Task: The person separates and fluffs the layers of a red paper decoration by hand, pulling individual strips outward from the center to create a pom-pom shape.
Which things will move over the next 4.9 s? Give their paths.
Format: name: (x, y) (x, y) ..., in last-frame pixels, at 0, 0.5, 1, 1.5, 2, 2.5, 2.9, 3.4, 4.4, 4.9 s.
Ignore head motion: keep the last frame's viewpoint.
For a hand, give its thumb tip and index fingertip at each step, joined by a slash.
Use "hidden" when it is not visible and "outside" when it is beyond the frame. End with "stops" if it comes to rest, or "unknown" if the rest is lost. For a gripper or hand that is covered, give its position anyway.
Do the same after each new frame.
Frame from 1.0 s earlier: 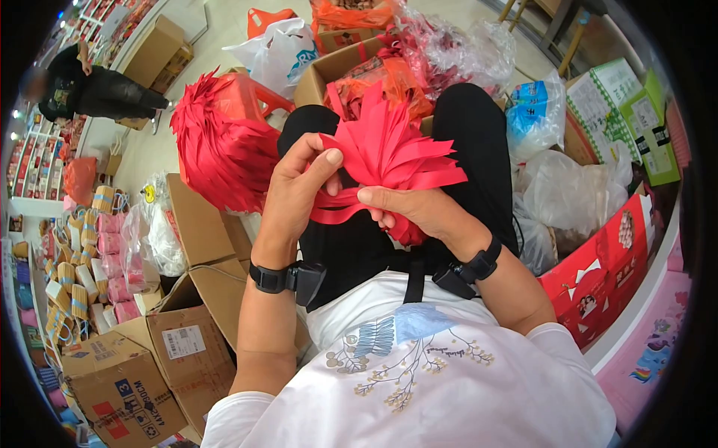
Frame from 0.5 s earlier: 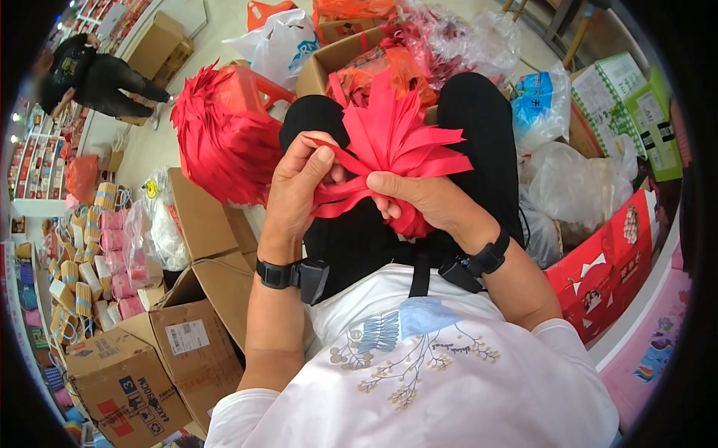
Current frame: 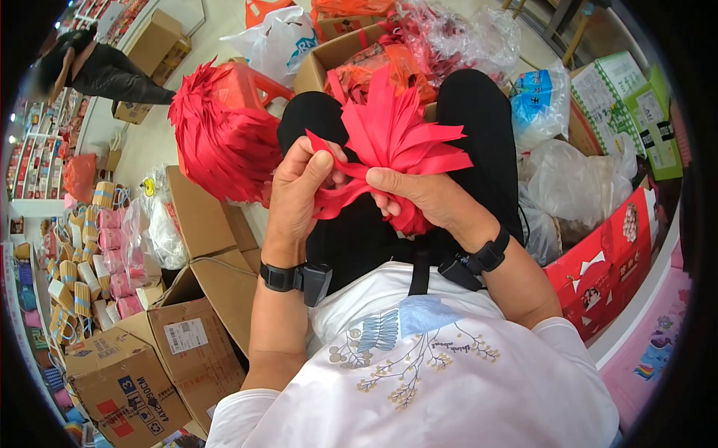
left hand: (321, 149)/(330, 154) (309, 158)/(332, 168) (335, 131)/(340, 128) (319, 155)/(334, 158) (350, 165)/(347, 172) (348, 161)/(357, 141) (351, 185)/(354, 174) (372, 118)/(365, 112) (341, 123)/(354, 119) (322, 153)/(351, 168)
right hand: (374, 172)/(374, 183) (378, 164)/(377, 182) (372, 173)/(372, 183) (382, 163)/(382, 182) (379, 166)/(381, 185) (378, 170)/(378, 181) (383, 157)/(375, 170) (371, 175)/(373, 185) (371, 176)/(379, 183) (378, 170)/(377, 176)

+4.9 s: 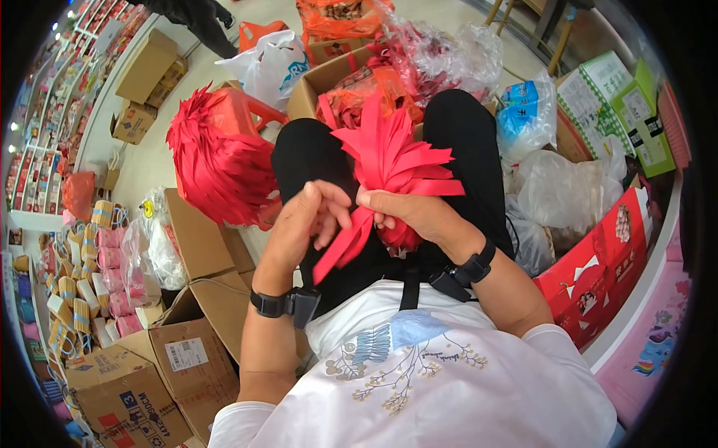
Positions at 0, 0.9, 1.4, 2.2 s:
left hand: (311, 181)/(338, 194) (329, 127)/(324, 131) (340, 126)/(337, 116) (327, 144)/(331, 145)
right hand: (364, 195)/(364, 200) (360, 208)/(365, 215) (361, 210)/(363, 215) (359, 205)/(369, 214)

